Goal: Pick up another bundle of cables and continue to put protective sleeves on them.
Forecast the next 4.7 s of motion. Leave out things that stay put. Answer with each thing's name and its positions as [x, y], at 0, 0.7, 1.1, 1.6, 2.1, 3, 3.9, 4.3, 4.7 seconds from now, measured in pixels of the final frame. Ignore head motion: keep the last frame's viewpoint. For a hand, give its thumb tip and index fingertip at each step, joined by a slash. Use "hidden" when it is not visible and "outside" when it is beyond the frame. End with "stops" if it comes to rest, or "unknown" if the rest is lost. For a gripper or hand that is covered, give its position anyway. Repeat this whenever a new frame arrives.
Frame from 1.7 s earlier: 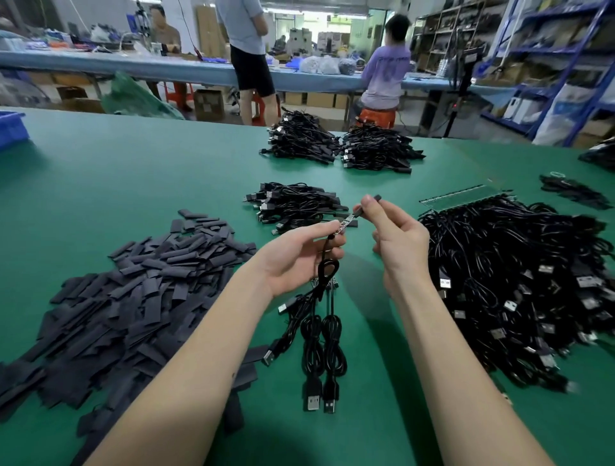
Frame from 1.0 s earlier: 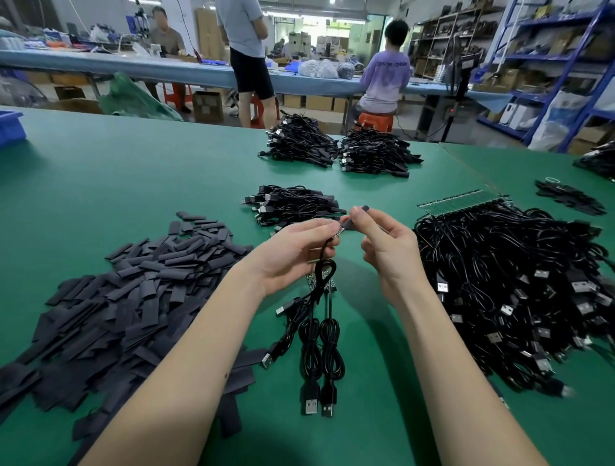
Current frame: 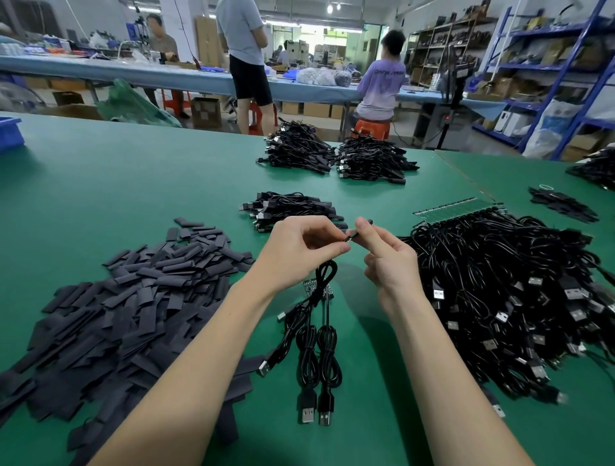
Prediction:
coiled black USB cable: [315, 290] [314, 292] [314, 295] [316, 291] [318, 288] [332, 257] hidden hidden hidden
coiled black USB cable: [289, 333] [289, 333] [289, 333] [289, 333] [289, 333] [289, 333] [289, 333] [289, 326] [293, 318]
dark gray protective sleeve: [358, 229] [358, 231] [360, 234] [352, 232] [349, 230] [369, 219] hidden hidden hidden
left hand: [347, 247]/[344, 244] [342, 247]/[344, 243] [345, 250]/[347, 248] [343, 246]/[337, 243] [342, 242]/[336, 241] [337, 255]/[341, 241] [303, 235]/[306, 236] [315, 265]/[322, 265] [326, 255]/[324, 258]
right hand: [358, 222]/[353, 229] [355, 229]/[351, 232] [356, 232]/[349, 237] [347, 229]/[355, 220] [346, 227]/[356, 218] [379, 219]/[381, 218] [336, 256]/[334, 260] [324, 260]/[326, 266] [328, 247]/[326, 255]

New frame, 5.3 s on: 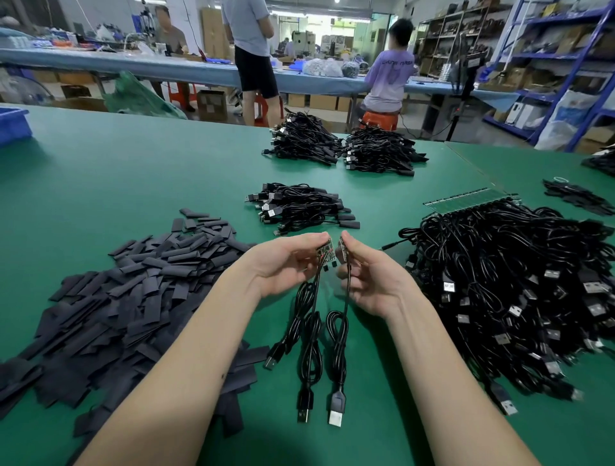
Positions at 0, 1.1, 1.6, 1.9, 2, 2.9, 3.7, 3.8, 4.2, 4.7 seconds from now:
coiled black USB cable: [338, 341] hidden [327, 327] [325, 324] [323, 323] [326, 315] [333, 304] [333, 305] [336, 306] [342, 292]
coiled black USB cable: [302, 307] hidden [292, 318] stops
dark gray protective sleeve: hidden hidden [337, 203] [363, 213] [362, 214] [361, 225] [357, 219] [355, 219] [355, 221] [377, 218]
right hand: [337, 235]/[341, 252] [240, 276]/[247, 255] [324, 204]/[328, 208] [357, 210]/[352, 213] [353, 211]/[354, 213] [353, 221]/[350, 225] [354, 218]/[363, 208] [351, 219]/[361, 209] [354, 221]/[360, 213] [382, 208]/[388, 209]

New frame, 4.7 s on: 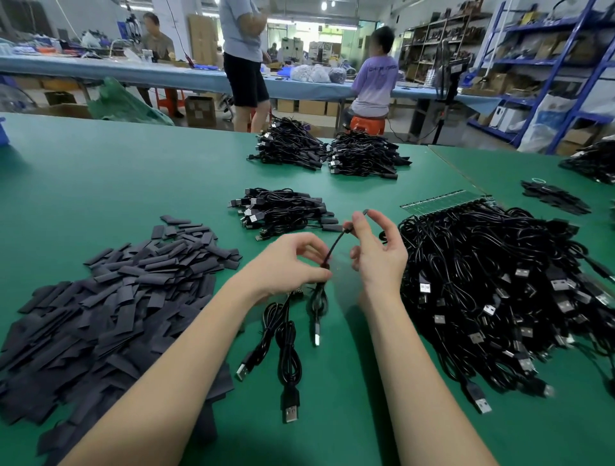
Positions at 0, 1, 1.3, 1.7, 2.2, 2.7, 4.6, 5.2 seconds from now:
coiled black USB cable: [272, 322] [272, 322] [272, 315] [280, 306] [281, 306] [292, 301] [277, 307] [281, 303]
coiled black USB cable: [287, 354] [287, 354] [292, 346] [286, 344] [288, 348] [298, 342] [312, 339] [312, 339]
left hand: [331, 276]/[331, 260] [283, 224]/[290, 226] [281, 262]/[284, 266] [301, 241]/[299, 240] [306, 243]/[306, 243] [308, 246]/[305, 243] [282, 266]/[285, 256] unknown
right hand: [359, 211]/[366, 212] [281, 278]/[305, 279] [284, 276]/[295, 274] [305, 226]/[305, 240] [303, 234]/[303, 243] [322, 228]/[321, 238] [216, 238]/[215, 237] [161, 241]/[153, 240]

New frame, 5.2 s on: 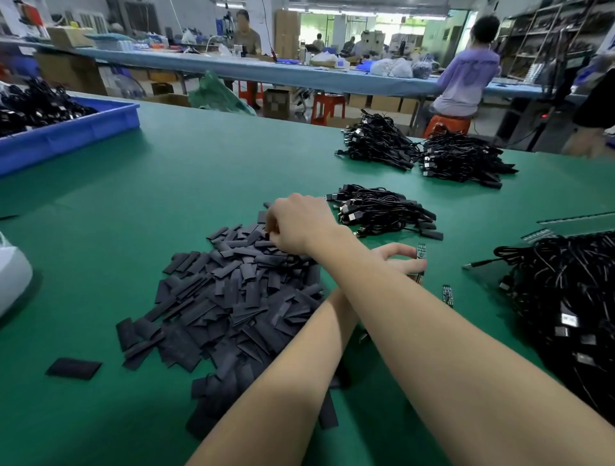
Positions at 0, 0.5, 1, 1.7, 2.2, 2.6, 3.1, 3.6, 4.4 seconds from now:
coiled black USB cable: [390, 305] [393, 302] [407, 306] [409, 308] [407, 306] [402, 301] [400, 298] [395, 292] [392, 299]
dark gray protective sleeve: hidden [451, 229] [467, 230] [459, 231] [459, 235] [458, 247] [454, 247] [450, 240] [444, 242]
right hand: [276, 227]/[268, 225] [451, 223]/[462, 226] [470, 229]/[452, 226] [460, 232]/[439, 222] [471, 244]/[443, 230] [459, 244]/[451, 235] [455, 241]/[449, 240] [448, 236]/[459, 225] [437, 239]/[448, 233]

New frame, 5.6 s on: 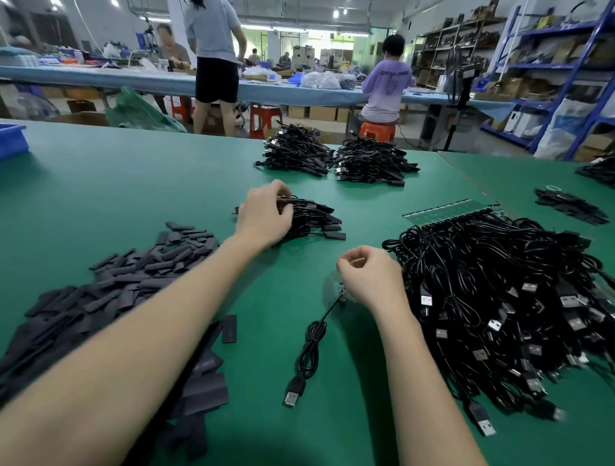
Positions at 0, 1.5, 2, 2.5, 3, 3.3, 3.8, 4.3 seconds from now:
coiled black USB cable: [310, 350] hidden hidden [306, 338] [301, 348] stops
dark gray protective sleeve: hidden hidden hidden [312, 227] [330, 240] [335, 241] [340, 241] [341, 239]
right hand: [342, 260]/[339, 262] [213, 267]/[196, 266] [208, 273]/[200, 267] [316, 227]/[309, 223] [336, 239]/[332, 230] [333, 242]/[334, 233] [334, 244]/[334, 241] [333, 241]/[337, 238]

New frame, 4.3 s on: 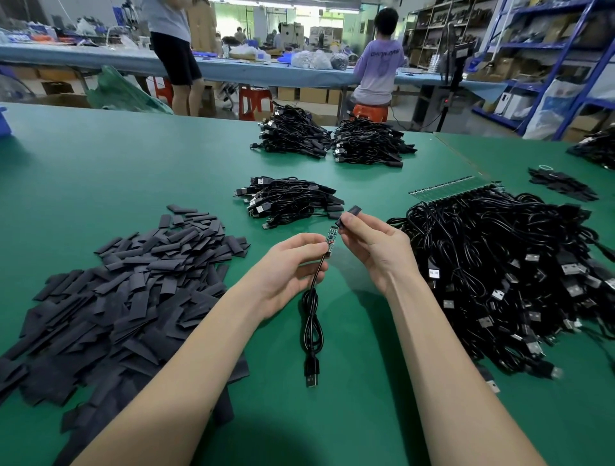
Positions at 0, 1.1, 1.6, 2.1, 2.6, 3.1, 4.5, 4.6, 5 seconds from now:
coiled black USB cable: [310, 323] [305, 323] [294, 313] [291, 305] [300, 298] [298, 295] hidden hidden hidden
dark gray protective sleeve: [349, 217] [342, 224] [338, 228] [338, 229] [332, 223] [336, 222] hidden hidden hidden
left hand: [329, 249]/[329, 243] [321, 249]/[322, 242] [317, 241]/[313, 239] [321, 245]/[322, 243] [321, 238]/[315, 237] [329, 251]/[315, 239] [364, 198]/[366, 203] [390, 185]/[390, 194] [438, 179]/[427, 188]
right hand: [341, 220]/[345, 216] [338, 224]/[333, 213] [332, 228]/[334, 222] [327, 226]/[330, 224] [325, 223]/[334, 209] [328, 221]/[341, 210] [358, 249]/[360, 244] [379, 238]/[382, 239] [414, 225]/[420, 238]

